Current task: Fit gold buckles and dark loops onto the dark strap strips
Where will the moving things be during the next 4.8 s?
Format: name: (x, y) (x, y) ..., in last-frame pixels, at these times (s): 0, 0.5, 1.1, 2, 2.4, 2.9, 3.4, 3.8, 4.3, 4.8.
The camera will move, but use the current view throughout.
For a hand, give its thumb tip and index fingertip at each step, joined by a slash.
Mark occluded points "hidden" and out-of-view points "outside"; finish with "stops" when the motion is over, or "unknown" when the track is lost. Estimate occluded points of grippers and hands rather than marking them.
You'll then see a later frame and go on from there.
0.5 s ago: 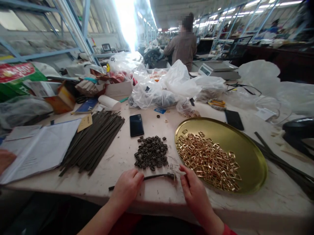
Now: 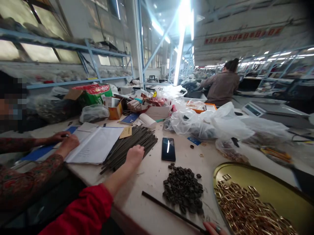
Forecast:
dark strap strip: hidden (141, 145) outside (168, 232) outside outside outside outside outside outside
small dark loop: hidden hidden hidden (211, 212) outside outside outside outside outside outside
left hand: (144, 153)/(143, 153) (144, 148)/(143, 146) outside (180, 224)/(185, 218) (182, 234)/(188, 231) outside outside outside outside outside

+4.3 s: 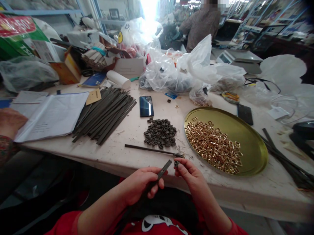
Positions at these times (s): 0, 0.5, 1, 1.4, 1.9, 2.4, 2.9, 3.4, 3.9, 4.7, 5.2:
dark strap strip: (151, 185) (146, 192) (146, 196) (152, 188) (151, 198) (149, 179) (156, 184) (168, 173) (167, 170) (156, 160) (156, 158)
small dark loop: (176, 164) (174, 166) (174, 166) (174, 167) (173, 168) (173, 170) (167, 180) (169, 172) hidden hidden hidden
gold buckle: hidden hidden hidden hidden hidden hidden hidden hidden hidden (174, 162) (169, 157)
left hand: (160, 181)/(169, 178) (157, 175)/(165, 171) (159, 177)/(166, 171) (161, 184)/(169, 172) (160, 188)/(166, 174) (159, 178)/(165, 170) (166, 183)/(167, 195) (168, 171)/(168, 159) (170, 169)/(166, 176) (170, 162)/(166, 167) (168, 159)/(166, 163)
right hand: (178, 164)/(175, 161) (176, 166)/(174, 164) (175, 166)/(174, 163) (177, 167)/(175, 164) (173, 168)/(172, 165) (174, 170)/(173, 166) (169, 181)/(169, 177) (170, 176)/(170, 172) (208, 137)/(209, 138) (179, 161)/(173, 161) (173, 159)/(172, 154)

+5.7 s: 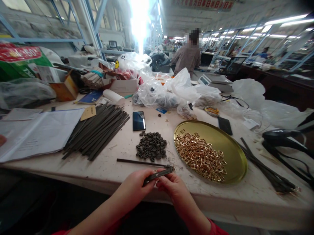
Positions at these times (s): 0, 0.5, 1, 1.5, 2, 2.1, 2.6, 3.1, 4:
dark strap strip: (146, 181) (141, 177) (143, 172) (148, 182) (145, 187) (145, 187) (143, 185) (143, 187) (147, 185)
gold buckle: (158, 182) (155, 182) (166, 174) (164, 176) (154, 184) (154, 184) (152, 186) (154, 186) (155, 183)
left hand: (157, 182)/(160, 182) (152, 177)/(150, 182) (147, 170)/(144, 181) (149, 182)/(151, 190) (156, 187)/(156, 189) (156, 187)/(156, 190) (153, 185)/(148, 189) (152, 186)/(149, 191) (153, 183)/(156, 186)
right hand: (158, 176)/(155, 172) (155, 182)/(153, 179) (165, 174)/(164, 168) (165, 176)/(163, 168) (156, 183)/(155, 180) (156, 182)/(155, 181) (162, 193)/(155, 185) (157, 189)/(158, 191) (162, 188)/(156, 182)

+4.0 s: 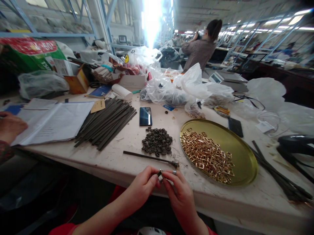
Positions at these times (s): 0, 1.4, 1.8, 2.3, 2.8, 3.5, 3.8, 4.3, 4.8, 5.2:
dark strap strip: (152, 177) (153, 176) (153, 178) (151, 179) (153, 178) (151, 182) (151, 181) (152, 183) (158, 181) (158, 181)
left hand: (158, 176)/(160, 179) (163, 174)/(159, 179) (164, 177)/(160, 176) (159, 180)/(156, 186) (165, 180)/(162, 185) (165, 184)/(156, 191) (161, 180)/(156, 191) (162, 181)/(157, 192) stops

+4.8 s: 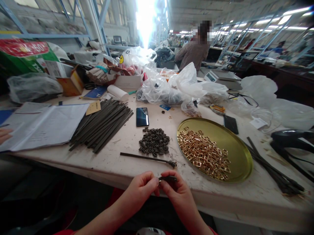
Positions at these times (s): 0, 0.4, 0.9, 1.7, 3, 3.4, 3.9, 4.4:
dark strap strip: (155, 181) (155, 182) (151, 185) (150, 185) (146, 185) (149, 185) (148, 182) (148, 188)
left hand: (159, 178)/(157, 193) (158, 179)/(156, 193) (158, 180)/(153, 193) (158, 182)/(154, 190) (154, 181)/(150, 189) (157, 182)/(152, 191) (156, 178)/(154, 185) (153, 186)/(151, 192)
right hand: (161, 182)/(162, 177) (161, 181)/(161, 176) (160, 182)/(161, 177) (161, 181)/(157, 172) (159, 180)/(157, 177) (161, 180)/(159, 177) (159, 184)/(157, 175) (162, 184)/(157, 181)

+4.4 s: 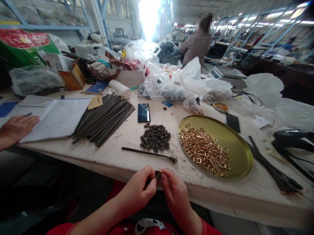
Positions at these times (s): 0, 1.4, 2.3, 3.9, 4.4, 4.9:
dark strap strip: (149, 181) (151, 179) (147, 160) hidden hidden (156, 178)
gold buckle: (160, 174) (159, 172) (156, 156) hidden hidden (169, 176)
left hand: (154, 179)/(152, 185) (158, 180)/(163, 183) (152, 157)/(154, 162) unknown
right hand: (162, 177)/(158, 174) (158, 171)/(153, 179) (156, 156)/(157, 158) unknown

